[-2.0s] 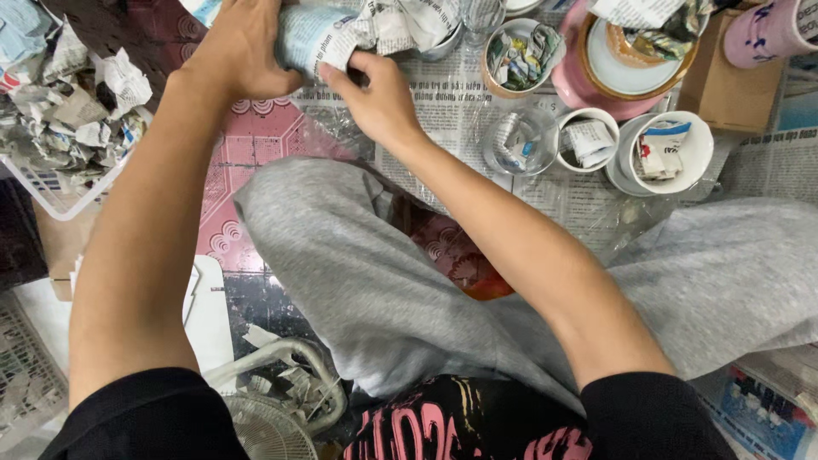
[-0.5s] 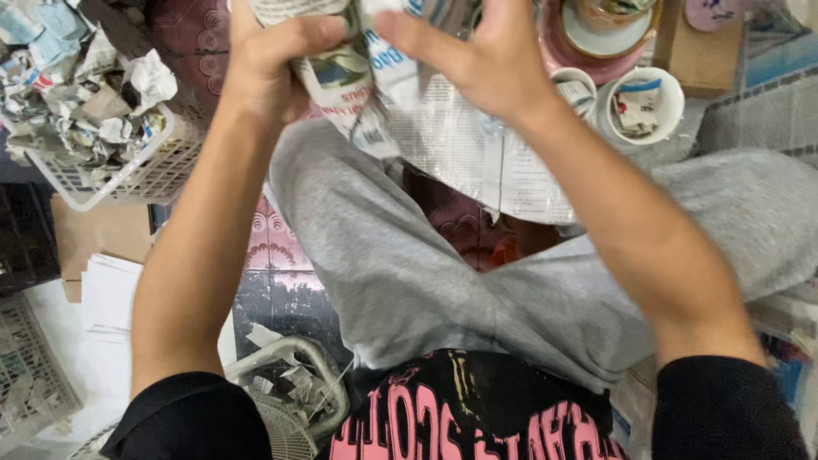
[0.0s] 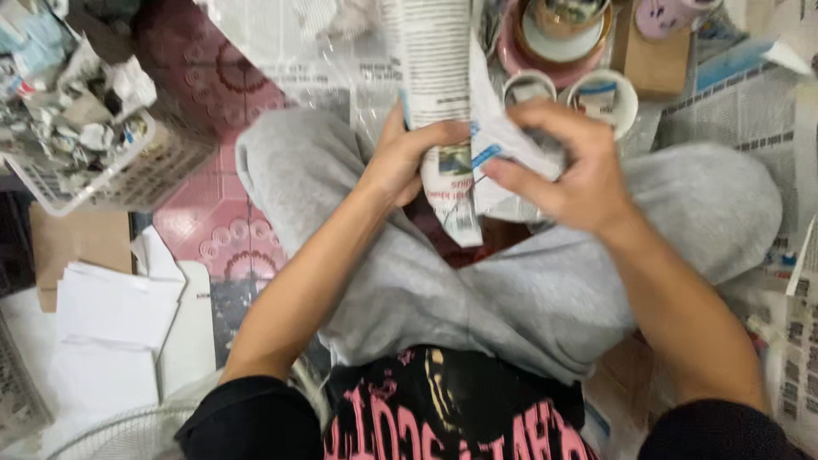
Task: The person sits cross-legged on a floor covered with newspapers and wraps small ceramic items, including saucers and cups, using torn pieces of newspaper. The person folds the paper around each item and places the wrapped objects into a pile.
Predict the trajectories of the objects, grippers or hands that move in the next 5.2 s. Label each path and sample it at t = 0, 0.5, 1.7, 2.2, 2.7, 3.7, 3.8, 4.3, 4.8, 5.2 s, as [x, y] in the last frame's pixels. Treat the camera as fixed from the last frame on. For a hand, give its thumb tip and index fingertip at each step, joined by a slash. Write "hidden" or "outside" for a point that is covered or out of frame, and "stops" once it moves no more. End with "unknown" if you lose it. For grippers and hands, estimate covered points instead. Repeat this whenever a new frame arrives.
newspaper sheet with blue headline: [454, 115] [481, 141] [456, 133] [453, 145] [460, 125] [439, 124] [439, 118] [442, 124] [434, 125] [435, 113]
tall clear glass: hidden hidden hidden hidden [451, 162] [446, 156] [448, 157] [456, 143] [463, 154] [459, 141]
left hand: [464, 127]/[458, 81] [462, 151]/[441, 89] [459, 156]/[425, 98] [461, 154]/[416, 95] [455, 150]/[412, 91] [440, 143]/[387, 87] [439, 133]/[387, 87] [440, 138]/[390, 88] [443, 143]/[396, 94] [441, 144]/[397, 90]
right hand: [491, 160]/[501, 107] [505, 198]/[506, 151] [446, 221]/[448, 196] [519, 135]/[520, 128] unknown

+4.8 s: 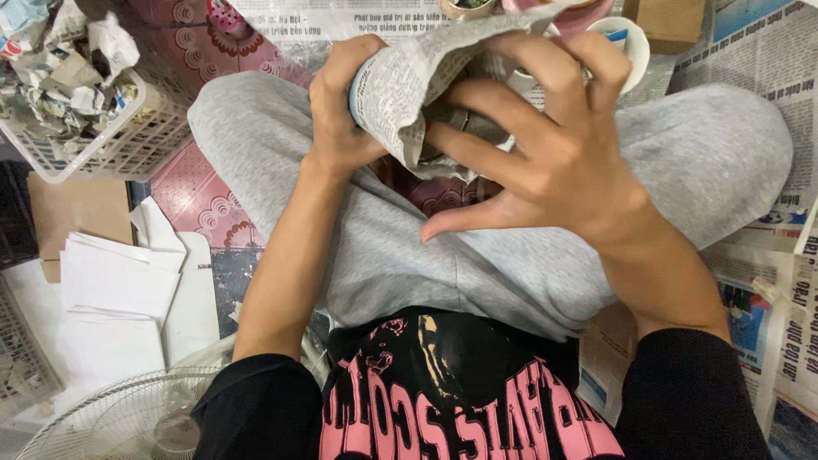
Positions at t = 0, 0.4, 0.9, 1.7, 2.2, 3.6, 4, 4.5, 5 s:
newspaper sheet with blue headline: [415, 83] [416, 70] [348, 59] [413, 62] [433, 67] [538, 272] [559, 233] [518, 165] [508, 202]
tall clear glass: [450, 118] [446, 103] hidden hidden hidden [474, 219] [496, 185] [497, 29] [491, 78]
left hand: [428, 105]/[372, 46] [426, 107]/[374, 42] [324, 43]/[362, 32] [348, 23]/[379, 23] [343, 19]/[380, 16] [433, 263]/[462, 233] [455, 223]/[456, 189] [429, 82]/[471, 79] [427, 65]/[452, 84]
right hand: [458, 230]/[453, 128] [448, 217]/[429, 118] [400, 167]/[431, 18] [481, 20]/[474, 15] [535, 15]/[535, 7] [594, 271]/[677, 221] [506, 282]/[529, 221] [497, 102]/[533, 4] [495, 113]/[502, 96]

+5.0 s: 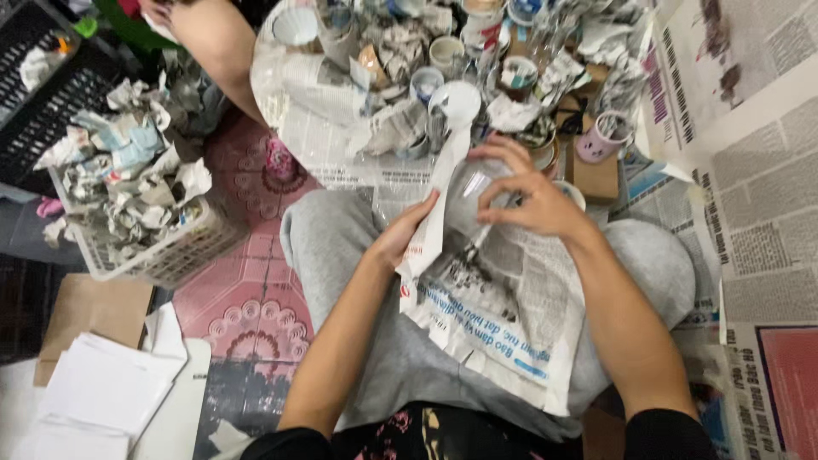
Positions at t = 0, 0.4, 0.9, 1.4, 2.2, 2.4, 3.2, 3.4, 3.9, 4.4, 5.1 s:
newspaper sheet with blue headline: [492, 294] [397, 148] [331, 133] [313, 143] [370, 167] [384, 166] [476, 173] [496, 153] [503, 162] [473, 159] [501, 105]
tall clear glass: [478, 198] [481, 201] [425, 194] [418, 174] hidden hidden hidden hidden [430, 200] stops
left hand: [432, 189]/[449, 204] [326, 161]/[353, 147] [275, 171]/[287, 145] [257, 178]/[268, 151] [292, 180]/[307, 151] [311, 175]/[329, 155] [397, 169]/[401, 150] [394, 143]/[391, 121] [414, 169]/[408, 135] [385, 178]/[376, 157] [427, 96]/[426, 68]
right hand: [481, 222]/[486, 211] [510, 223]/[514, 207] [434, 228]/[436, 216] [416, 205]/[422, 190] [413, 188]/[464, 137] [432, 181]/[487, 138] [552, 147]/[540, 152] [585, 120]/[579, 128] [582, 186]/[695, 116] [566, 176]/[570, 161] [611, 200]/[643, 71]

